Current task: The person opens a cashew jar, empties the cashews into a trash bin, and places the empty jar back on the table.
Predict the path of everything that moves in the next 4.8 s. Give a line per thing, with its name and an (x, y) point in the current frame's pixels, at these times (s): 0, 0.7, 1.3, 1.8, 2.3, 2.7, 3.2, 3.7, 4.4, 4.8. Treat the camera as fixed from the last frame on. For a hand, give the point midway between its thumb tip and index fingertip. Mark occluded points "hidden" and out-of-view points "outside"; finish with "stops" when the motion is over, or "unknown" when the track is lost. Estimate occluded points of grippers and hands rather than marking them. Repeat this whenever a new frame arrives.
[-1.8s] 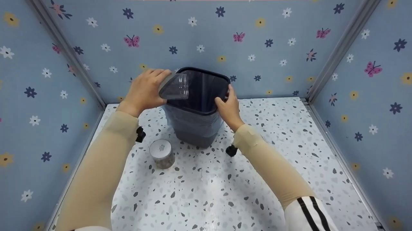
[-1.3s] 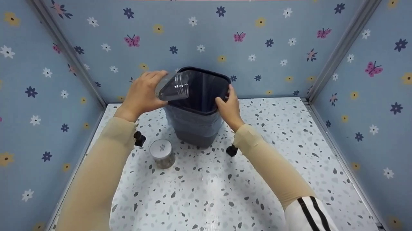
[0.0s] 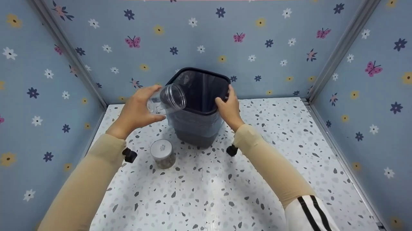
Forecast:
empty clear plastic jar: (167, 100) (167, 110) (174, 124) (179, 133) (185, 140) (190, 143) (195, 147) (200, 151) (206, 156) (211, 158)
left hand: (159, 99) (160, 110) (168, 124) (173, 132) (179, 139) (183, 143) (189, 147) (193, 152) (199, 156) (204, 159)

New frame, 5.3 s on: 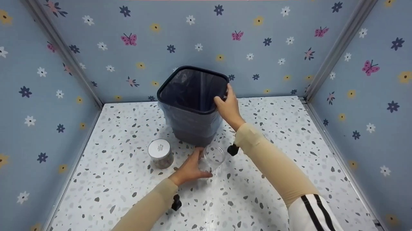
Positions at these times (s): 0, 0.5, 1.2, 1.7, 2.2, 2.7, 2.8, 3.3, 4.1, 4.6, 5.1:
empty clear plastic jar: (211, 158) (211, 159) (202, 161) (200, 163) stops
left hand: (205, 159) (204, 159) (200, 159) (198, 161) (197, 161) (191, 165) (190, 166) (184, 168) (175, 170) (169, 172) (164, 173)

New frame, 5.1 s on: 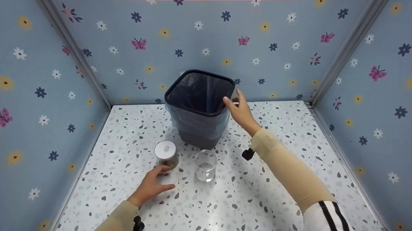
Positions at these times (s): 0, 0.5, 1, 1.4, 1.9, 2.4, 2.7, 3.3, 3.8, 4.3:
left hand: (169, 174) (162, 172) (158, 169) (154, 163) (153, 157) (156, 152) (157, 150) (161, 148) (163, 147) (164, 148)
right hand: (227, 91) (230, 96) (232, 103) (231, 111) (230, 120) (228, 126) (228, 129) (227, 135) (228, 137) (229, 139)

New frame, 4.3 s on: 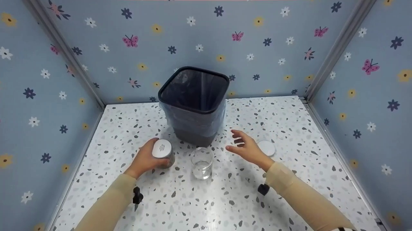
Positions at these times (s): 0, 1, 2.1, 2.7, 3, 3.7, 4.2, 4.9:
jar of nuts: (164, 155) (163, 147) (167, 142) (172, 141) (176, 142) (187, 141) (194, 142) (203, 141)
white jar lid with printed label: (161, 148) (158, 140) (161, 135) (166, 135) (170, 135) (180, 135) (188, 135) (195, 137)
left hand: (160, 146) (158, 137) (161, 133) (166, 132) (170, 133) (181, 133) (188, 134) (195, 135)
right hand: (224, 136) (223, 132) (218, 131) (215, 135) (213, 136) (208, 138) (204, 139) (200, 141)

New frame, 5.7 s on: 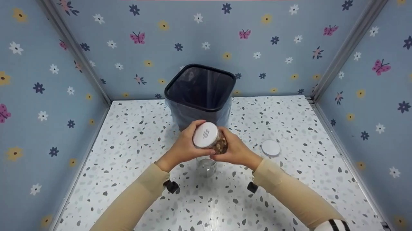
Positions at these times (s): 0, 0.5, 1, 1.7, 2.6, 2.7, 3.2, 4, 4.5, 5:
jar of nuts: (212, 140) (217, 141) (219, 141) stops
white jar lid with printed label: (205, 135) (210, 135) (213, 135) (213, 134) (212, 133) (212, 133) (212, 137) (213, 134) stops
left hand: (206, 133) (212, 132) (216, 132) (216, 130) (214, 129) (213, 130) (210, 136) (212, 133) stops
right hand: (207, 139) (211, 141) (213, 141) (213, 139) (215, 138) stops

